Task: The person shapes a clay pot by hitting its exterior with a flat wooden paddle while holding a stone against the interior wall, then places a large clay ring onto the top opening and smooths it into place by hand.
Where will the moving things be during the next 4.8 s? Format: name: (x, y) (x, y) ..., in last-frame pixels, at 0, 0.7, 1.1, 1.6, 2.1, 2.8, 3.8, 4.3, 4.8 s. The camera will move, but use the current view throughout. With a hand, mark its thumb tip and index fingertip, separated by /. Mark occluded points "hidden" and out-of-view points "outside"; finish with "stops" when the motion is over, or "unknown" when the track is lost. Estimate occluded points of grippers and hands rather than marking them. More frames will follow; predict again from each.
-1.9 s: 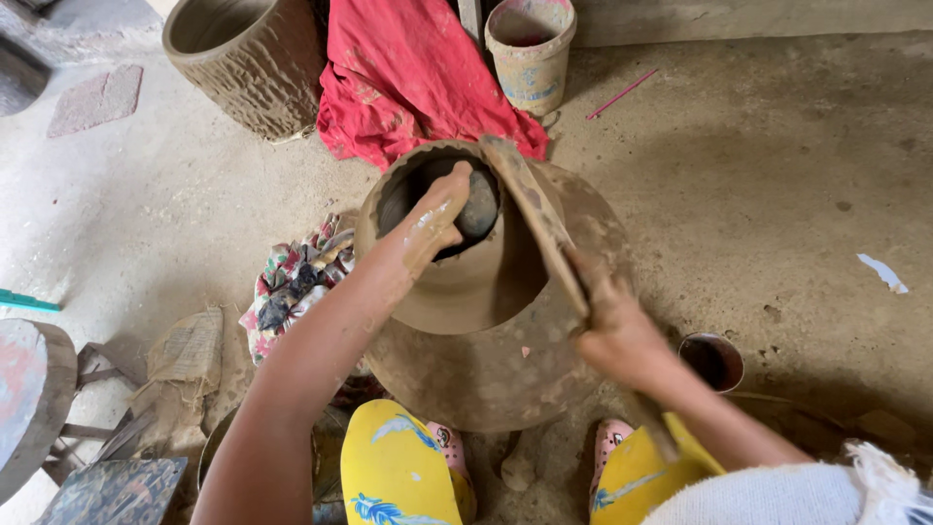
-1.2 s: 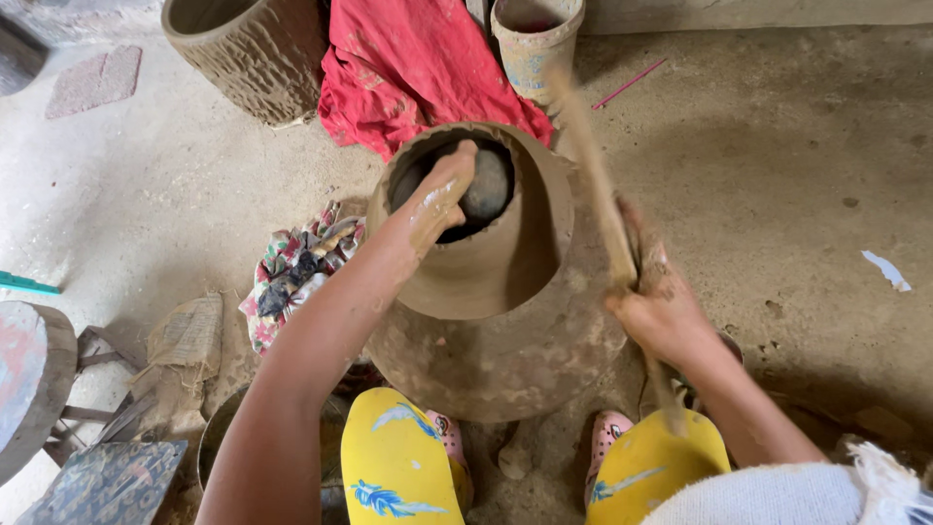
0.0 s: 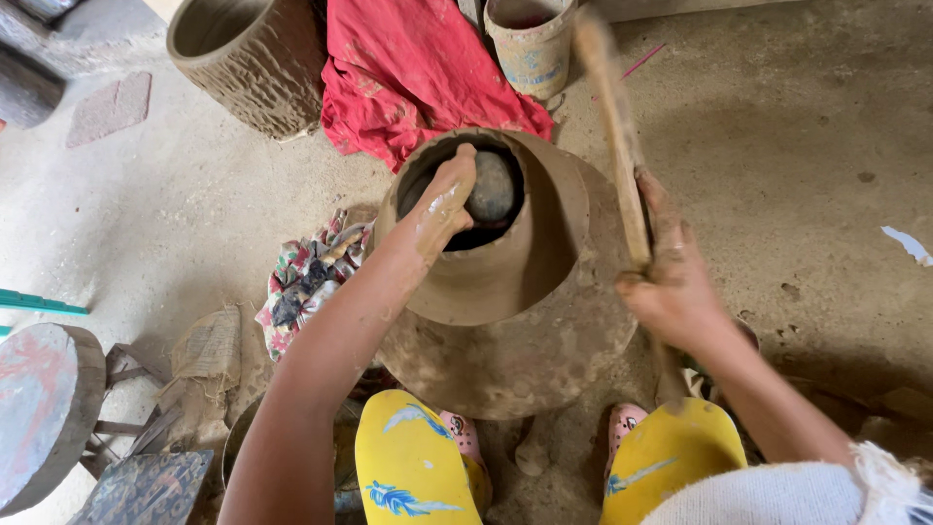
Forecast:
flat wooden paddle: (633, 219) (604, 259) (613, 268) (578, 270) (580, 272) (599, 254) (572, 264) (589, 227) (603, 215)
round dark stone: (488, 188) hidden hidden hidden hidden (476, 196) (476, 184) (474, 172) (471, 172)
wet clay pot: (477, 230) (480, 236) (474, 239) (457, 257) (445, 251) (454, 242) (442, 243) (450, 238) (457, 237)
right hand: (622, 291)/(623, 190) (619, 301)/(610, 189) (623, 310)/(596, 211) (614, 321)/(592, 222) (596, 332)/(583, 257) (606, 307)/(593, 211) (600, 305)/(570, 208) (605, 288)/(581, 187) (616, 267)/(579, 174)

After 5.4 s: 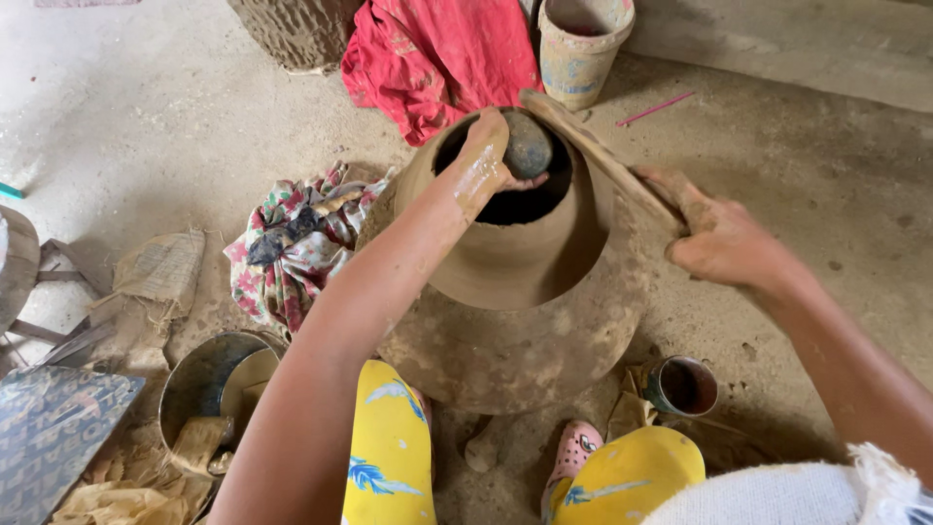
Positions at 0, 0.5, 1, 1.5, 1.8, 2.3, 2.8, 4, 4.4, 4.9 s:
flat wooden paddle: (641, 193) (671, 163) (646, 170) (644, 139) (656, 163) (634, 164) hidden hidden hidden hidden
round dark stone: (523, 146) (491, 162) (171, 468) (304, 507) (362, 490) hidden hidden hidden hidden hidden
wet clay pot: (503, 211) (498, 245) (498, 245) (498, 245) (498, 245) (498, 245) (498, 245) (472, 234) (461, 194) (492, 206)
round pottery turntable: (503, 281) (503, 281) (503, 281) (503, 281) (503, 281) (503, 281) (503, 281) (489, 287) (479, 277) (483, 289)
left hand: (493, 112)/(521, 124) (456, 113)/(491, 125) (142, 417)/(193, 407) (293, 467)/(318, 478) (368, 458)/(370, 465) (383, 478)/(360, 448) (348, 464)/(338, 447) (308, 297)/(328, 276) (530, 185)/(553, 142) (449, 120)/(442, 111)
right hand: (681, 249)/(648, 161) (706, 231)/(671, 137) (701, 254)/(649, 166) (720, 222)/(670, 138) (729, 218)/(656, 145) (733, 214)/(640, 141) (660, 417)/(709, 398) (498, 403)/(504, 404) (528, 447)/(529, 392) (613, 221)/(633, 203)

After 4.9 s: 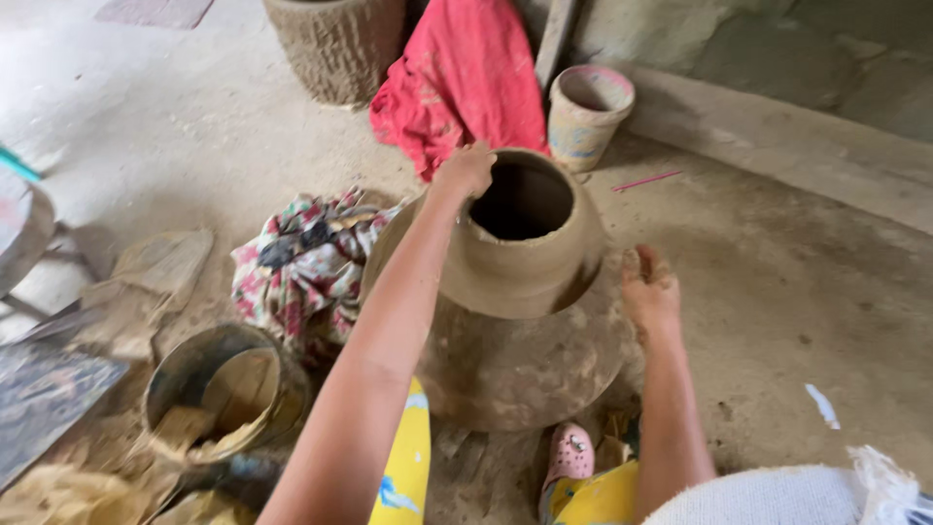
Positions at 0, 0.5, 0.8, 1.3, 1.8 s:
round pottery turntable: (499, 306) (479, 288) stops
left hand: (492, 157)/(485, 149) (480, 190)/(489, 169) (481, 190)/(481, 160) (433, 179)/(431, 170) (410, 190)/(417, 200)
right hand: (630, 250)/(644, 239) (609, 227)/(607, 210) (596, 231)/(593, 212) (587, 227)/(587, 208) (600, 222)/(592, 205)

